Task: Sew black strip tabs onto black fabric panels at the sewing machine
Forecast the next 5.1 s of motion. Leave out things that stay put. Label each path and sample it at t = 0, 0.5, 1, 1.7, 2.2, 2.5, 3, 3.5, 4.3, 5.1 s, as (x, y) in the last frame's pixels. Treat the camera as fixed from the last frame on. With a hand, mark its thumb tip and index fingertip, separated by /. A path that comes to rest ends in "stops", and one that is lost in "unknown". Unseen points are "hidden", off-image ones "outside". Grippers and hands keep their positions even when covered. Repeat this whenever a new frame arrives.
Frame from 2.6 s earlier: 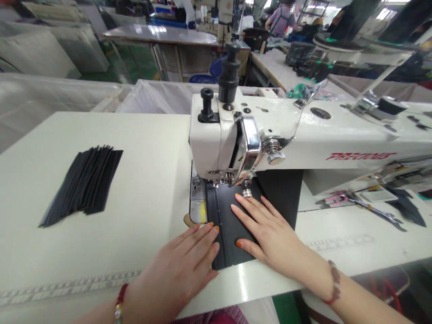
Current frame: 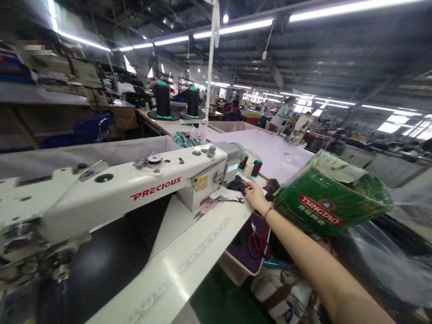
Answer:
black fabric panel: (101, 265) (101, 265) (101, 265) (101, 265) (101, 265) (101, 265) (101, 265) (104, 264) (108, 275) (93, 279)
small black fabric tab: hidden hidden (201, 290) outside outside outside outside (79, 281) (76, 270) (54, 285)
right hand: (244, 186)/(246, 183) (237, 183)/(240, 179) (217, 267)/(221, 281) outside outside outside outside (90, 267)/(94, 270) (78, 273)/(88, 271) (78, 278)/(81, 280)

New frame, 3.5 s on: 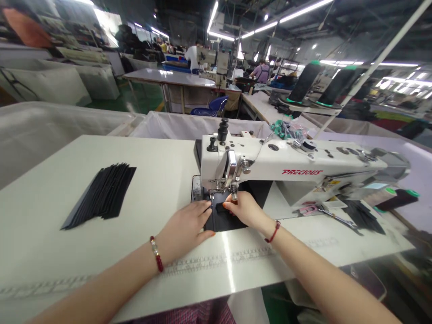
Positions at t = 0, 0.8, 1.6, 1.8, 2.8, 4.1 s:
black fabric panel: (233, 207) (232, 215) (227, 212) (226, 213) stops
small black fabric tab: (221, 208) (217, 199) (212, 201) (211, 200) (214, 203) hidden
left hand: (213, 227)/(214, 211) (203, 221)/(215, 216) (204, 202)/(209, 202) (204, 200)/(208, 200) (205, 215)/(213, 206) (212, 230)/(212, 212)
right hand: (226, 203)/(228, 207) (217, 202)/(222, 204) (219, 205)/(218, 207) (219, 202)/(218, 204) (219, 200)/(218, 203) (222, 202)/(218, 199)

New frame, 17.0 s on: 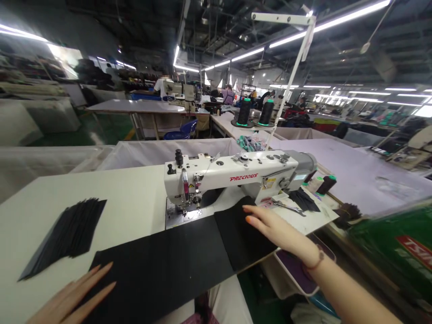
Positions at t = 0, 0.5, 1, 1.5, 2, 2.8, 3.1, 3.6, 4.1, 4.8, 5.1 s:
black fabric panel: (186, 257) (204, 253) (220, 236) (204, 222) (212, 227) (224, 238) (224, 233) (221, 228) (221, 226) (222, 223) (220, 221)
long black fabric strip: hidden hidden hidden (46, 236) (34, 230) (165, 261) (169, 254) (179, 249) (179, 248) (182, 238) (183, 238)
right hand: (255, 215)/(249, 205) (265, 209)/(262, 195) (192, 233)/(185, 226) (175, 250)/(174, 233) (180, 249)/(175, 232) (187, 249)/(181, 233) (191, 247)/(181, 233) (195, 244)/(180, 232) (196, 244)/(181, 230) (194, 231)/(184, 218) (193, 227)/(185, 215)

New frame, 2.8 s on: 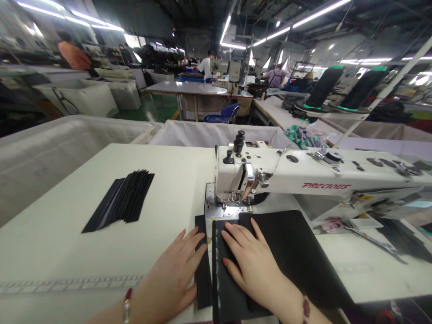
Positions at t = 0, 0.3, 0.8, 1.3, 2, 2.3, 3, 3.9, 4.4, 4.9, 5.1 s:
black fabric panel: (277, 263) (278, 257) (274, 247) (273, 244) (275, 241) (273, 238) (270, 239) (278, 245) (281, 245) (279, 243) (277, 241)
long black fabric strip: (202, 261) (209, 258) (218, 254) (218, 252) (222, 242) (223, 242) (222, 245) (221, 241) (222, 242) (222, 240) (222, 236)
left hand: (190, 269)/(208, 246) (197, 255)/(215, 245) (204, 255)/(222, 243) (205, 253)/(222, 240) (208, 234)/(224, 225) (209, 233)/(225, 223) (213, 231)/(225, 221) (214, 279)/(223, 262) (216, 277)/(223, 263) (217, 275)/(224, 263) (217, 269)/(223, 258)
right hand: (227, 257)/(221, 234) (231, 257)/(221, 234) (236, 254)/(220, 233) (237, 253)/(221, 231) (236, 237)/(225, 216) (235, 231)/(226, 213) (235, 229)/(225, 212) (236, 278)/(227, 251) (242, 271)/(232, 246) (241, 269)/(232, 245) (241, 262)/(232, 239)

